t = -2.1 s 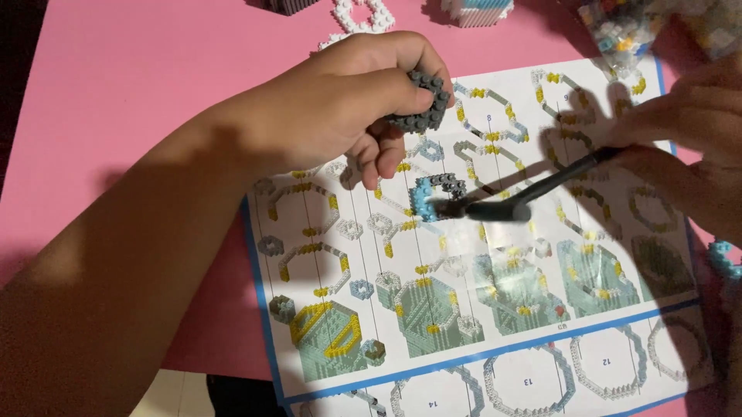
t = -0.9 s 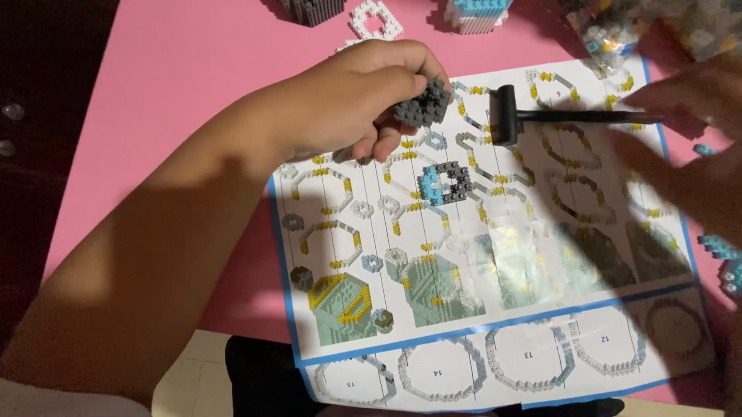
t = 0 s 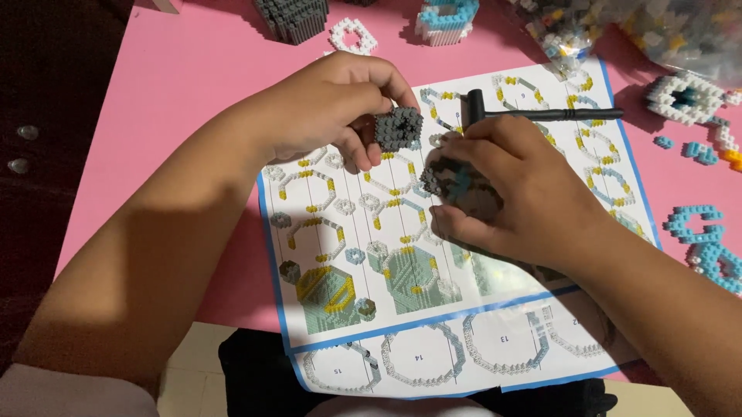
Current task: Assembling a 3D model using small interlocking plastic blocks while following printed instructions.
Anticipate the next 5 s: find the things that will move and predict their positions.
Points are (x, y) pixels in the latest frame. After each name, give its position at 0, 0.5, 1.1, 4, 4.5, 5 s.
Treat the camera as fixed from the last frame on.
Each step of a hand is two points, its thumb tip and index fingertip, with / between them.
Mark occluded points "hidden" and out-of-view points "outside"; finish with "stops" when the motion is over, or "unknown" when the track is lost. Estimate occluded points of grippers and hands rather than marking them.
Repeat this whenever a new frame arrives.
dark gray hollow block piece: (398, 129) (421, 133) (451, 163) (458, 161) (454, 159) (467, 145)
gray and blue block ring: (446, 178) (485, 147) (468, 160) (465, 153) (461, 154) (475, 143)
left hand: (383, 102)/(414, 117) (424, 117)/(436, 120) (432, 136)/(465, 145) (435, 136)/(450, 165) (437, 135)/(470, 126) (451, 134)/(480, 89)
right hand: (438, 216)/(443, 143) (484, 168)/(490, 121) (464, 180)/(479, 134) (484, 188)/(492, 114) (462, 182)/(483, 137) (505, 172)/(525, 102)

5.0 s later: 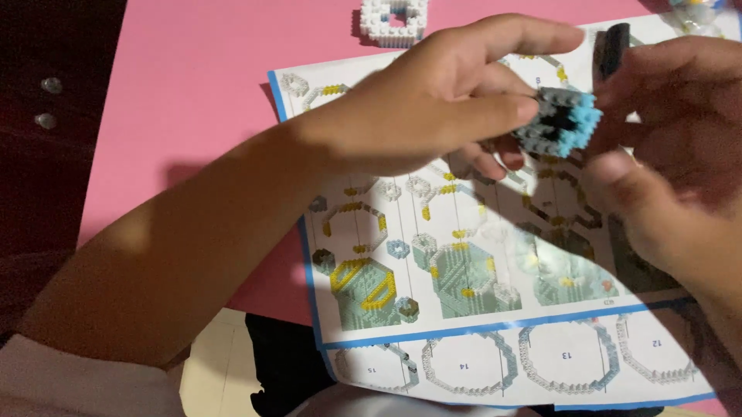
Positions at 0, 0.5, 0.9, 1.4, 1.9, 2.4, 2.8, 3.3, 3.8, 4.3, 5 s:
dark gray hollow block piece: (551, 123) (564, 114) (564, 113) (596, 162) (592, 183) (592, 187) (614, 168) (589, 156) (591, 156) (598, 150) (610, 184)
gray and blue block ring: (561, 120) (574, 117) (571, 120) (606, 191) (598, 210) (597, 212) (640, 197) (586, 181) (588, 181) (612, 171) (608, 214)
left hand: (536, 108)/(577, 46) (560, 113)/(562, 82) (562, 130)/(568, 74) (578, 224)/(600, 155) (578, 228)/(618, 177) (586, 231)/(612, 186) (608, 234)/(629, 102) (596, 189)/(616, 149) (606, 203)/(645, 101) (616, 188)/(615, 131) (615, 249)/(653, 124)
right hand: (593, 160)/(636, 67) (591, 120)/(588, 99) (580, 125)/(588, 99) (593, 195)/(637, 146) (590, 219)/(634, 159) (596, 225)/(631, 166) (628, 194)/(675, 138) (594, 162)/(620, 126) (595, 192)/(635, 132) (596, 184)/(626, 123) (641, 214)/(673, 153)

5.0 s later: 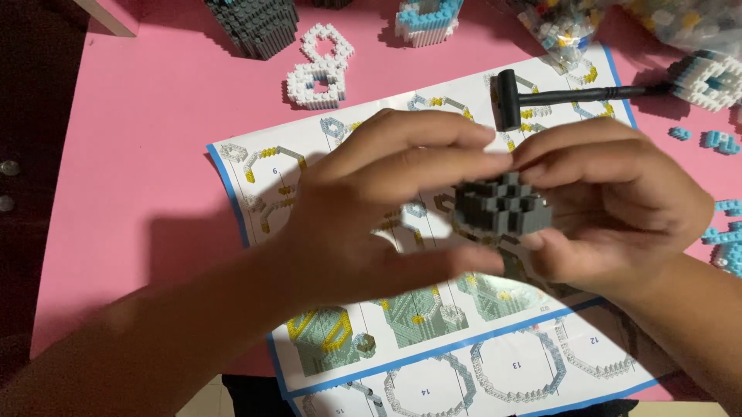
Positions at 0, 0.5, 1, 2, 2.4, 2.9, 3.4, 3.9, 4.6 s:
dark gray hollow block piece: (502, 204) (491, 221) (485, 195) (487, 191) (482, 185) (479, 196) (473, 195) (455, 194) (462, 197)
gray and blue block ring: (506, 229) (477, 242) (474, 215) (485, 210) (482, 203) (477, 211) (480, 214) (474, 204) (485, 207)
left hand: (493, 264)/(498, 159) (480, 258)/(487, 200) (467, 226)/(480, 180) (478, 230)/(486, 171) (478, 219)/(481, 155) (467, 230)/(492, 182) (453, 212)/(476, 171) (456, 207)/(470, 161) (471, 219)/(481, 168)
right hand: (528, 226)/(545, 172) (509, 247)/(507, 179) (498, 205)/(500, 153) (503, 201)/(500, 142) (489, 211)/(486, 154) (476, 224)/(480, 165) (477, 209)/(470, 159) (466, 210)/(496, 177) (485, 211)/(499, 178)

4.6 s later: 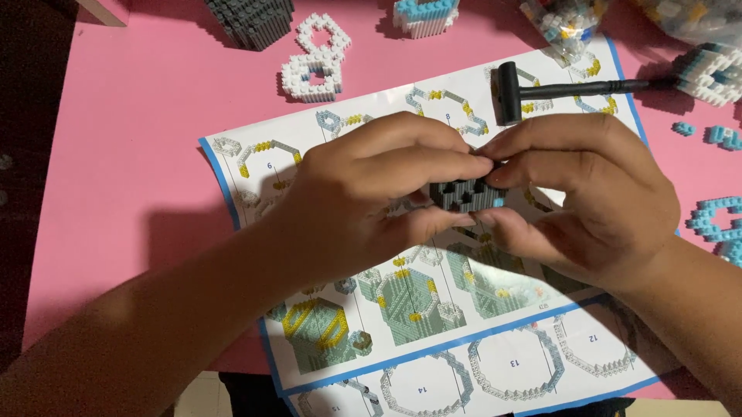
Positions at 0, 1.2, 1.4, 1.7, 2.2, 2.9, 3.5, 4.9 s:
dark gray hollow block piece: (464, 192) (460, 162) (460, 160) (399, 135) (410, 133) (381, 132) (348, 159) (354, 156)
gray and blue block ring: (487, 203) (463, 157) (461, 157) (396, 133) (406, 130) (378, 132) (346, 160) (350, 157)
left hand: (473, 215)/(483, 162) (416, 170)/(435, 155) (422, 170)/(444, 140) (392, 120)/(429, 122) (384, 101)/(419, 113) (350, 120)/(399, 114) (334, 145)/(362, 163) (348, 135)/(367, 167)
right hand: (487, 206)/(501, 172) (459, 210)/(477, 125) (471, 194)/(480, 131) (482, 208)/(466, 116) (464, 191)/(454, 98) (467, 193)/(455, 102) unknown

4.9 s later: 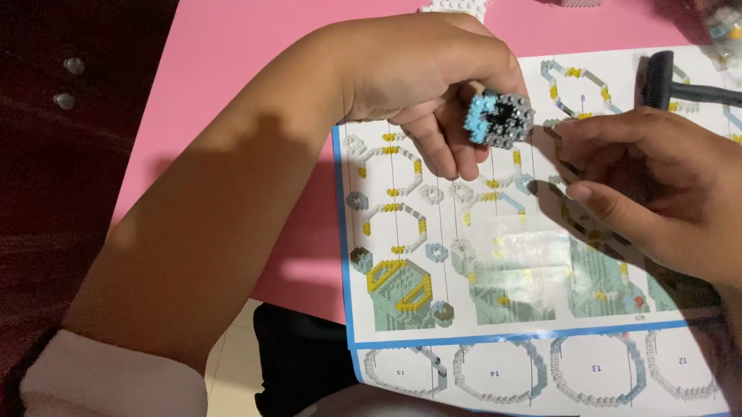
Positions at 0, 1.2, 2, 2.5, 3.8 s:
dark gray hollow block piece: (501, 119) (478, 116) (486, 179) (457, 146) (511, 108)
gray and blue block ring: (496, 119) (475, 117) (492, 186) hidden (501, 98)
thick white block ring: (454, 7) (454, 7) (454, 7) (645, 10) (581, 107)
left hand: (512, 93)/(504, 135) (485, 92)/(483, 123) (490, 176)/(502, 205) (535, 146)/(490, 168) (601, 124)/(583, 94)

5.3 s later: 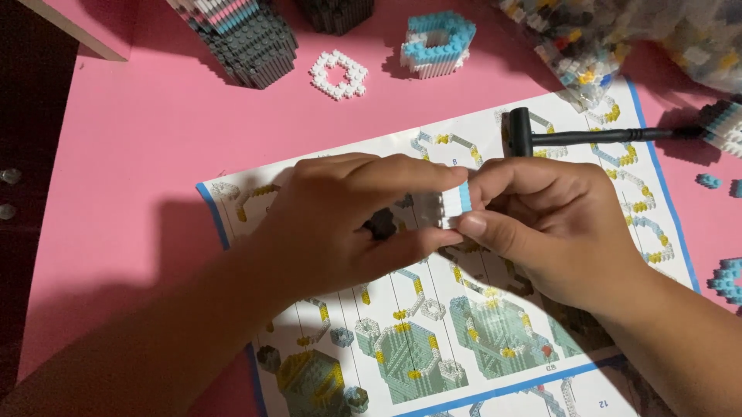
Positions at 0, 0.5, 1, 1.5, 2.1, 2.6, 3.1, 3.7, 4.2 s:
small black toy hammer: (580, 137) (580, 137) (580, 137) (580, 137) (589, 120) (618, 148) (507, 233) (578, 188) (477, 228)
dark gray hollow block piece: (380, 222) (343, 184) (352, 214) (359, 236) hidden hidden hidden hidden hidden
thick white block ring: (450, 203) (402, 176) (363, 145) (366, 139) stops
light blue block ring: (465, 197) (455, 204) (402, 265) (407, 263) (416, 247) stops
left hand: (449, 238)/(457, 179) (415, 195)/(411, 134) (385, 160)/(370, 81) (392, 267)/(417, 233) (394, 280)/(431, 218) (394, 282)/(429, 216) (393, 284)/(426, 228) (393, 285)/(406, 219) (397, 277)/(398, 222)
right hand: (464, 222)/(462, 213) (488, 197)/(471, 209) (452, 270)/(449, 244) (555, 186)/(546, 157) (659, 143)/(648, 140) (653, 159)/(656, 141) (561, 233)/(553, 203) (592, 197)/(590, 173) (530, 217)/(527, 204)

